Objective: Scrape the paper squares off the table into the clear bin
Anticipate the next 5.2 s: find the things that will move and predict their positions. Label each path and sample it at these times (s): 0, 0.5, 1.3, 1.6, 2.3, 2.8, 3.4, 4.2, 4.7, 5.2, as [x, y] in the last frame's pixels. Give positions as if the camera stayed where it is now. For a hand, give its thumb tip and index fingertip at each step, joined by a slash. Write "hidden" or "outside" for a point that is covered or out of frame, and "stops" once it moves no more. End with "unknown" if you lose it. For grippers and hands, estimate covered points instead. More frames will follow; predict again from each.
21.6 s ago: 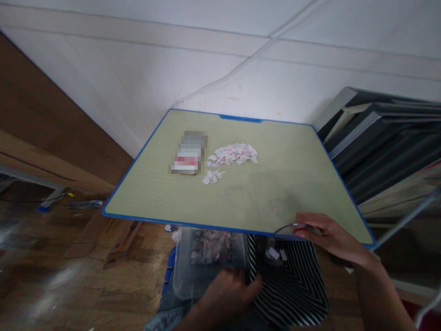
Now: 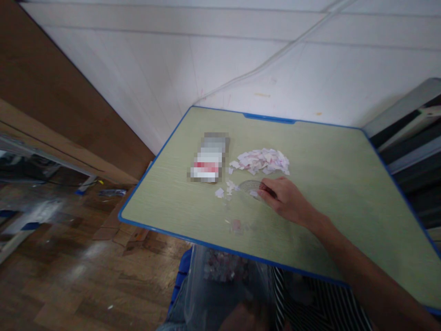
clear plastic protractor: [251, 190] [265, 189] [268, 203] [291, 229] [292, 212] [308, 249] [324, 256] [318, 207] [248, 218] [240, 197]
white paper square: [254, 193] [248, 197] [261, 209] [278, 235] [276, 233] [297, 251] [312, 263] hidden hidden hidden
left hand: [268, 327]/[271, 321] [269, 326]/[283, 319] [274, 329]/[286, 318] [271, 330]/[281, 316] [269, 328]/[281, 313] [268, 330]/[280, 314] [268, 329]/[279, 310] [268, 329]/[280, 313] [271, 328]/[281, 317] [274, 330]/[283, 318]
right hand: [259, 191]/[266, 198] [270, 191]/[280, 199] [277, 201]/[280, 210] [308, 224]/[302, 233] [301, 214]/[301, 220] [327, 246]/[311, 250] [347, 265]/[335, 263] [327, 210]/[336, 223] [259, 218]/[265, 228] [248, 198]/[253, 205]

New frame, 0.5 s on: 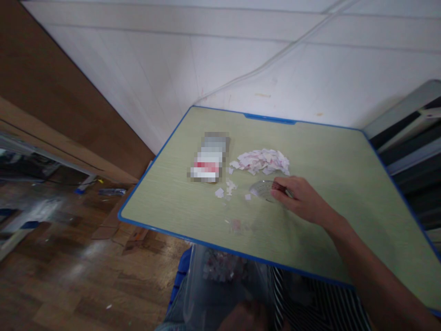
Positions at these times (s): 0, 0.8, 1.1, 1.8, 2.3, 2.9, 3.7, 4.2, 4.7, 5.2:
clear plastic protractor: [265, 189] [268, 203] [290, 230] [291, 212] [308, 249] [324, 256] [318, 207] [247, 218] [239, 197] [232, 195]
white paper square: [248, 197] [260, 209] [278, 235] [276, 233] [296, 251] [312, 263] hidden hidden hidden hidden
left hand: [268, 326]/[282, 320] [273, 329]/[285, 318] [269, 330]/[280, 316] [268, 328]/[280, 313] [267, 330]/[279, 314] [267, 329]/[278, 310] [267, 329]/[279, 313] [270, 328]/[280, 317] stops
right hand: [269, 191]/[279, 199] [277, 201]/[280, 210] [307, 224]/[302, 233] [300, 214]/[301, 220] [327, 246]/[310, 250] [347, 265]/[334, 263] [326, 211]/[335, 223] [258, 218]/[265, 228] [248, 198]/[253, 205] [242, 195]/[249, 202]

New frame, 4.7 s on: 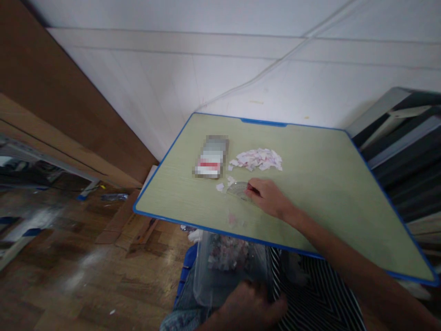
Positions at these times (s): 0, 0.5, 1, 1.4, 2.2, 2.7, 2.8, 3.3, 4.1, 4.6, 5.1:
clear plastic protractor: [239, 190] [233, 188] [239, 196] [230, 217] [242, 177] [247, 183] [249, 184] [250, 186] [252, 195] [244, 184] [258, 191]
pinkish paper scraps: [234, 219] [234, 219] [234, 219] [231, 228] hidden hidden hidden hidden hidden hidden hidden
small cream paper scraps: [231, 183] [231, 183] [231, 183] [231, 183] [231, 182] [234, 191] [234, 193] [238, 198] [243, 201] [245, 202] [250, 204]
right hand: [247, 191]/[251, 196] [241, 188]/[248, 194] [246, 198]/[253, 203] [238, 216]/[244, 221] [250, 181]/[254, 186] [254, 181]/[260, 186] [254, 183]/[261, 187] [256, 186]/[263, 192] [261, 193]/[269, 198] [250, 185]/[255, 190] [259, 188]/[269, 193]

